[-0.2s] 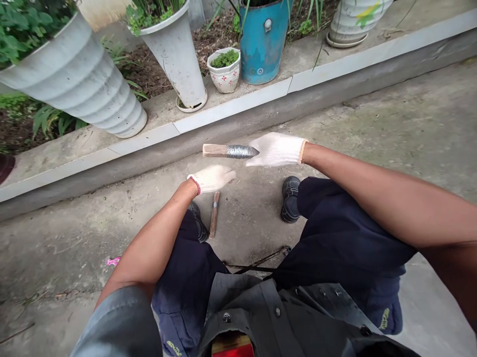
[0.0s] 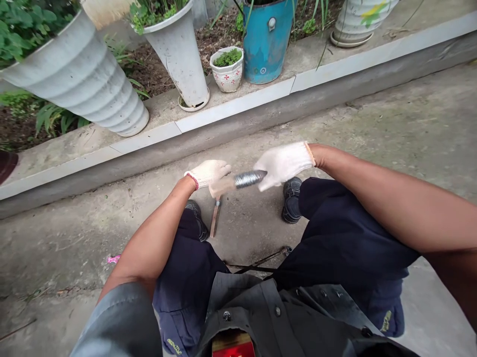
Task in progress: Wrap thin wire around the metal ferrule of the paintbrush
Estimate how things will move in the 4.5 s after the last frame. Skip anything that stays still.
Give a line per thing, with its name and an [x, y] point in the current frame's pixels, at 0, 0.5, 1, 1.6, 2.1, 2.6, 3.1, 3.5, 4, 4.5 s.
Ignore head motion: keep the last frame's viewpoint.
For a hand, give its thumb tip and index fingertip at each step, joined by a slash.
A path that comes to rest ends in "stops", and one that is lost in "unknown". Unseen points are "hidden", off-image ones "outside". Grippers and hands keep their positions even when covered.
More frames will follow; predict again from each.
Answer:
wooden paintbrush with thick silver wire wrapping: [246, 179] [248, 149] [255, 191] [243, 149] [253, 182] [241, 151] [255, 178] [242, 148] [253, 195] [244, 151]
left hand: [230, 171]/[227, 178] [248, 173]/[236, 182] [232, 169]/[226, 177] [235, 170]/[231, 180] [243, 175]/[231, 184] [231, 173]/[229, 180] [240, 175]/[230, 183] [236, 174]/[229, 184] [236, 171]/[227, 181] [241, 174]/[230, 183]
right hand: [261, 188]/[268, 184] [263, 161]/[267, 157] [271, 193]/[277, 188] [254, 165]/[261, 161] [273, 186]/[273, 183] [252, 170]/[258, 168] [273, 181]/[273, 179] [252, 162]/[260, 160] [273, 198]/[275, 193] [257, 163]/[265, 159]

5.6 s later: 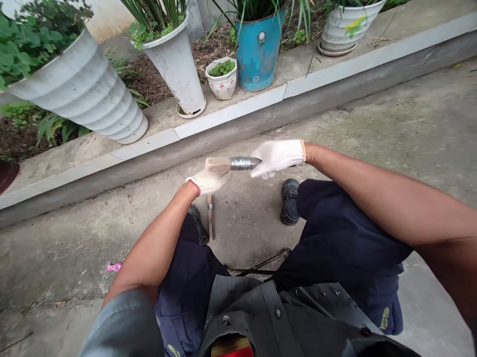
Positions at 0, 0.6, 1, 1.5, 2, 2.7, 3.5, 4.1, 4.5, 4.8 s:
wooden paintbrush with thick silver wire wrapping: [240, 164] [244, 158] [241, 171] [246, 167] [237, 147] [250, 169] [251, 192] [238, 155] [253, 200] [252, 174]
left hand: [231, 176]/[227, 183] [237, 177]/[227, 184] [229, 178]/[226, 182] [236, 181]/[227, 186] [227, 168]/[226, 176] [238, 180]/[227, 185] [235, 180]/[227, 186] [234, 176]/[229, 183] [230, 179]/[223, 187] [234, 186]/[225, 193]
right hand: [253, 178]/[258, 175] [258, 169]/[263, 164] [254, 183]/[261, 179] [260, 175]/[265, 171] [244, 167]/[250, 164] [266, 179]/[270, 175] [271, 199]/[275, 193] [249, 170]/[258, 167] [274, 203]/[276, 197] [269, 179]/[271, 175]

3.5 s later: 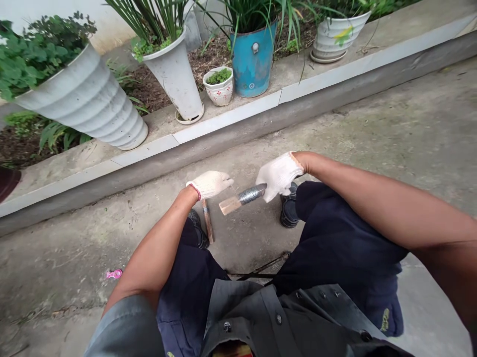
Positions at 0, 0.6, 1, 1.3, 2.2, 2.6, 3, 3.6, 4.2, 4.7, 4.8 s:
wooden paintbrush with thick silver wire wrapping: [249, 195] [236, 159] [252, 203] [250, 177] [247, 185] [235, 168] [238, 180] [236, 163] [246, 199] [234, 159] [236, 170]
right hand: [269, 202]/[272, 196] [247, 173]/[256, 171] [271, 206]/[274, 200] [267, 182]/[268, 178] [265, 189]/[265, 185] [246, 178]/[256, 174] [254, 192]/[259, 188] [247, 175]/[255, 172] [265, 202]/[267, 197] [246, 174]/[255, 173] [250, 184]/[257, 181]

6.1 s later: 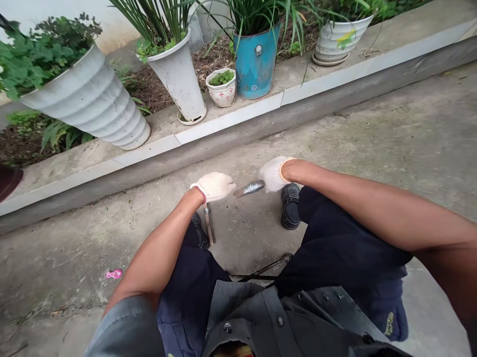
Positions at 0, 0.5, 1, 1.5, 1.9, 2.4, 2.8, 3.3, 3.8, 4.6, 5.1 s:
wooden paintbrush with thick silver wire wrapping: [252, 187] [237, 163] [250, 187] [238, 168] [247, 199] [234, 170] [251, 193] [243, 164] [251, 180] [256, 193] [245, 172]
left hand: [235, 185]/[227, 191] [233, 182]/[228, 189] [243, 191]/[233, 195] [228, 182]/[225, 187] [236, 184]/[226, 191] [232, 186]/[226, 193] [236, 187]/[227, 192] [235, 183]/[228, 193] [241, 193]/[233, 197] [240, 188]/[229, 194] [233, 187]/[228, 193]
right hand: [269, 193]/[272, 189] [247, 179]/[255, 178] [267, 192]/[268, 188] [249, 185]/[257, 182] [266, 199]/[266, 195] [246, 184]/[253, 180] [271, 195]/[271, 191] [253, 179]/[262, 176] [270, 183]/[273, 181] [271, 195]/[273, 191] [259, 183]/[265, 178]

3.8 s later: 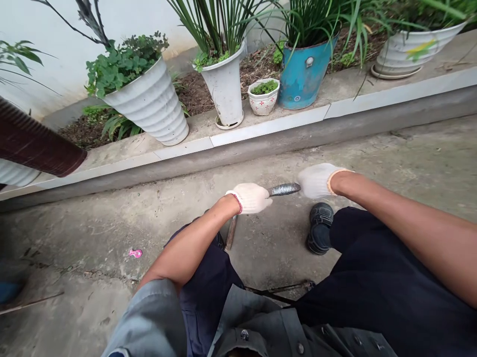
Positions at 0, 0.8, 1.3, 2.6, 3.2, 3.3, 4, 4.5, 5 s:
wooden paintbrush with thick silver wire wrapping: [283, 189] [287, 203] [280, 179] [284, 206] [278, 197] [278, 213] [273, 179] [277, 183] [275, 200]
left hand: [272, 200]/[261, 202] [271, 195]/[258, 199] [264, 193]/[257, 198] [268, 196]/[254, 202] [259, 188]/[250, 194] [260, 188]/[247, 196] [258, 190]/[252, 195] [268, 199]/[255, 204] [258, 192]/[251, 196]
right hand: [305, 196]/[309, 194] [304, 209]/[307, 205] [293, 193]/[301, 190] [307, 211]/[308, 207] [296, 213]/[300, 208] [299, 220]/[303, 214] [286, 198]/[291, 196] [295, 194]/[298, 191] [294, 213]/[299, 210]

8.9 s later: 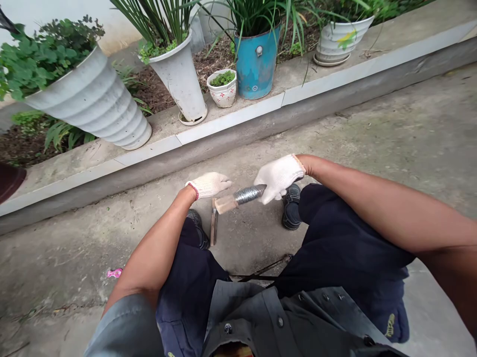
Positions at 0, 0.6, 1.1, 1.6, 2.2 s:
wooden paintbrush with thick silver wire wrapping: [245, 195] [238, 163] [253, 197] [235, 165] [247, 174]
right hand: [265, 205]/[269, 200] [250, 176]/[258, 173] [274, 198]/[273, 194] [246, 179]/[256, 176] [263, 182]/[266, 177]

